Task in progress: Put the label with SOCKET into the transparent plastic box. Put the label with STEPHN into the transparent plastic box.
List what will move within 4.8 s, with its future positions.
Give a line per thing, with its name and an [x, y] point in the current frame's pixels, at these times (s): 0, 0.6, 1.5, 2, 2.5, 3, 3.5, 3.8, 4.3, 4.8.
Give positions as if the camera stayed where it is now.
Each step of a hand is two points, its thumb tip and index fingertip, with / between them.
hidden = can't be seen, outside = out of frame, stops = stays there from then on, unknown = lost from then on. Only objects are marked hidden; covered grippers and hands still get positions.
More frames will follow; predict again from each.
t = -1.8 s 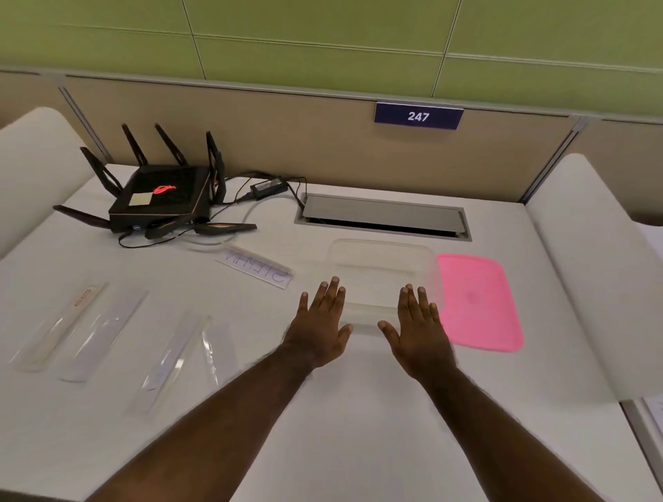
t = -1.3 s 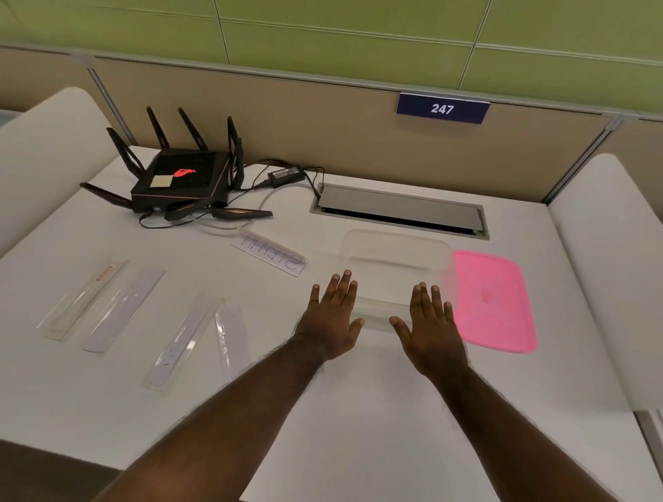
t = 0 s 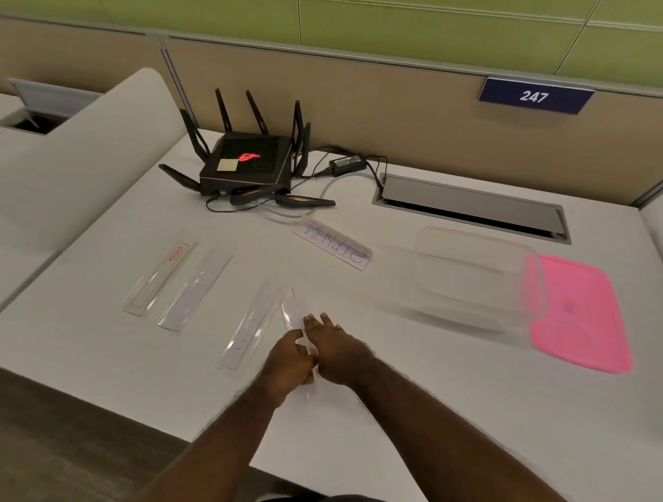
SOCKET label in clear holder: [299, 333] [306, 300] [397, 257] [478, 264] [469, 290] [466, 298] stops
left hand: [319, 346]/[314, 336] [299, 299]/[306, 291] [348, 254]/[356, 234] [434, 250]/[435, 236] [433, 275]/[429, 262] [431, 266]/[426, 265] [432, 273]/[429, 268] [440, 250]/[444, 244] [338, 225]/[343, 204] [313, 237]/[319, 212]
right hand: [315, 354]/[307, 316] [351, 301]/[331, 257] [441, 259]/[440, 247] [518, 273]/[522, 262] [507, 299]/[518, 285] [506, 297]/[513, 278] [501, 307]/[511, 284] [499, 260]/[504, 247] [409, 241]/[412, 216] [366, 258]/[369, 238]

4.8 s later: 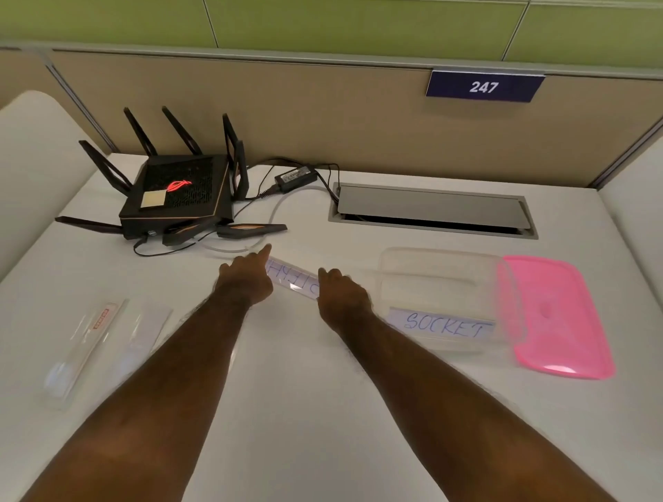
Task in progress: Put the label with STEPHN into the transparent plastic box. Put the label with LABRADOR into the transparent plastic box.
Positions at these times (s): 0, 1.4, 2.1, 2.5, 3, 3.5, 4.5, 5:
STEPHN label in clear holder: [288, 277] [307, 273] [406, 290] [457, 271] [462, 283] [452, 293] [431, 304] [431, 304]
left hand: [262, 277]/[267, 245] [301, 261]/[302, 250] [377, 274]/[375, 273] [403, 274]/[402, 254] [411, 277]/[404, 258] [394, 283]/[393, 281] [339, 296]/[320, 261] [233, 384]/[191, 354]
right hand: [325, 295]/[326, 270] [359, 272]/[319, 246] [441, 288]/[429, 258] [488, 281]/[487, 257] [481, 295]/[493, 271] [490, 308]/[498, 297] [396, 269]/[394, 237] [270, 346]/[256, 293]

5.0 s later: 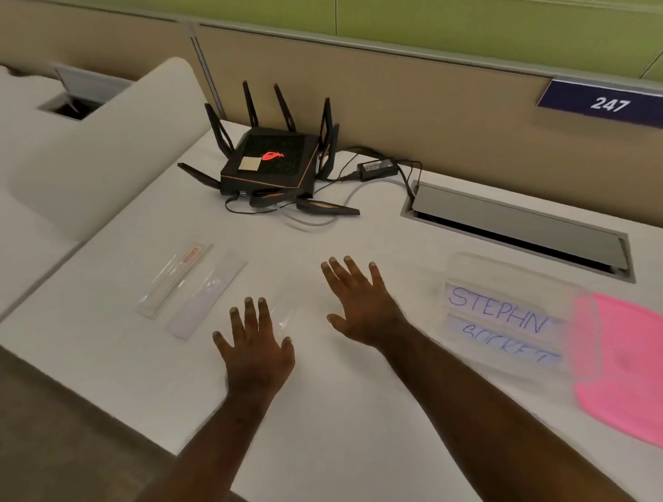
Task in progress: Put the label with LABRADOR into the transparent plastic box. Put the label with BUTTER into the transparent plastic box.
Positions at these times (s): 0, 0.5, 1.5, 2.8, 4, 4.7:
LABRADOR label in clear holder: [284, 320] [284, 320] [326, 298] [518, 309] [499, 312] [499, 312]
left hand: [288, 337]/[259, 301] [247, 378]/[238, 363] [296, 300]/[296, 281] [483, 292]/[475, 272] [477, 271]/[476, 266] [338, 266]/[324, 230]
right hand: [328, 313]/[326, 262] [292, 339]/[275, 300] [369, 288]/[353, 252] [568, 318]/[574, 306] [550, 294]/[556, 285] [376, 259]/[383, 221]

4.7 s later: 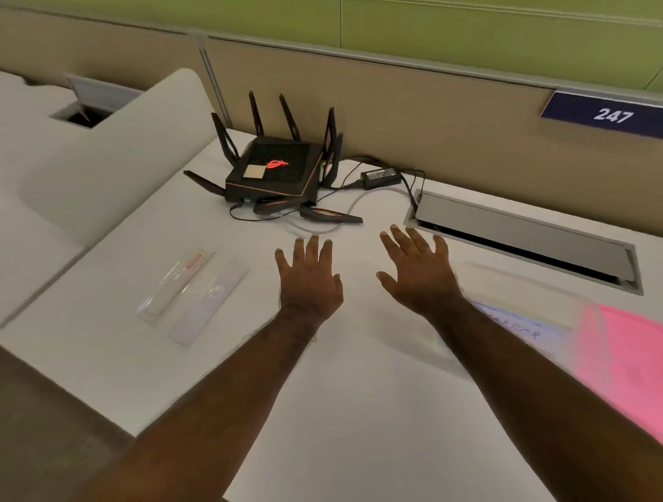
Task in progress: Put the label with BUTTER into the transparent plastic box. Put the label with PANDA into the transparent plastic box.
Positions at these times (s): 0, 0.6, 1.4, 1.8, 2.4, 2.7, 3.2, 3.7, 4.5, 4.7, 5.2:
BUTTER label in clear holder: [209, 302] [209, 302] [205, 305] [236, 279] [327, 262] [413, 271] [528, 305] [509, 308] [501, 320] stops
left hand: [340, 274]/[326, 238] [227, 317]/[197, 287] [174, 323]/[183, 318] [204, 292]/[213, 294] [294, 274]/[291, 244] [372, 273]/[374, 254] [492, 292]/[487, 273] [477, 294]/[470, 275] [481, 293]/[476, 280] [467, 281]/[473, 268] [361, 266]/[353, 234]
right hand: [378, 268]/[385, 230] [251, 299]/[246, 256] [227, 310]/[216, 275] [271, 273]/[242, 241] [357, 264]/[354, 236] [446, 280]/[445, 259] [567, 322]/[583, 306] [558, 316]/[566, 298] [541, 317]/[555, 304] [546, 300]/[548, 287] [427, 267]/[428, 243]

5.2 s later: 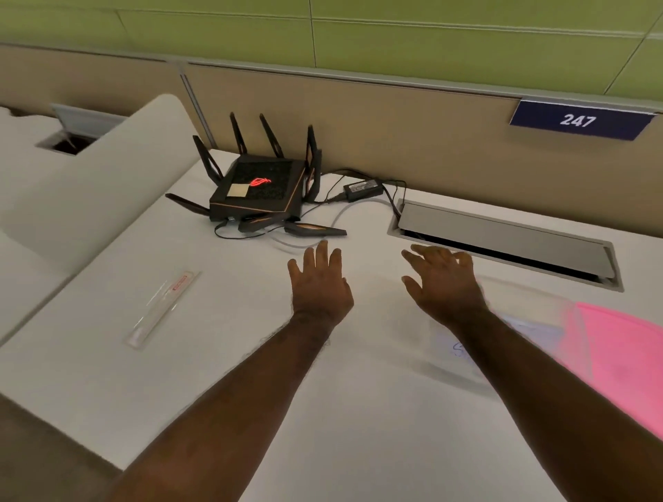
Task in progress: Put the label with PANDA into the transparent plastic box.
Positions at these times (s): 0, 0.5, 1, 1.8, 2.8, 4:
PANDA label in clear holder: [163, 307] [163, 307] [163, 307] [185, 306] [407, 284] [485, 356]
left hand: [343, 279]/[334, 248] [235, 305]/[212, 275] [154, 342]/[128, 316] [156, 316]/[167, 307] [367, 281]/[367, 269] [449, 328]/[445, 316]
right hand: [408, 277]/[408, 253] [279, 295]/[279, 262] [191, 318]/[182, 282] [220, 289]/[185, 265] [444, 285]/[437, 268] [517, 361]/[525, 340]

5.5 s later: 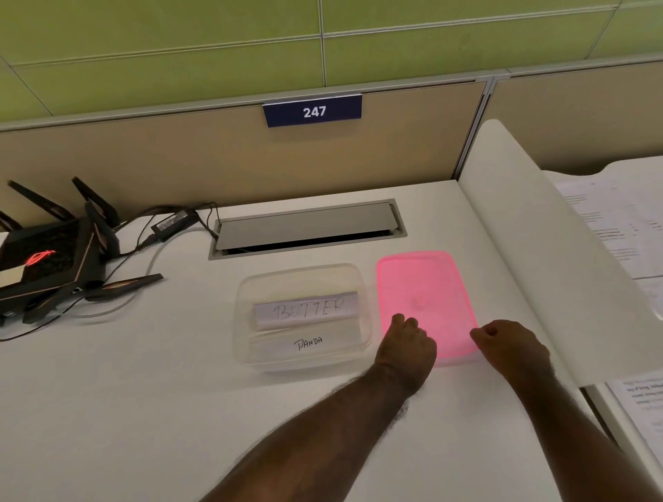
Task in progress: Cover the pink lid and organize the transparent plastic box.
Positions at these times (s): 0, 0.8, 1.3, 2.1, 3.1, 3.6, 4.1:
pink plastic lid: [425, 304] [379, 264] [301, 304] [305, 307] stops
left hand: [404, 376]/[405, 369] [312, 287]/[317, 291] [232, 326]/[235, 334] [238, 327]/[237, 321] [238, 340]/[241, 337] [236, 345]/[242, 343] [247, 278]/[248, 286]
right hand: [480, 334]/[488, 349] [429, 257]/[438, 258] [348, 284]/[364, 283] [352, 290]/[368, 285] [362, 329]/[364, 332] [354, 319]/[366, 312] [345, 264]/[350, 278]

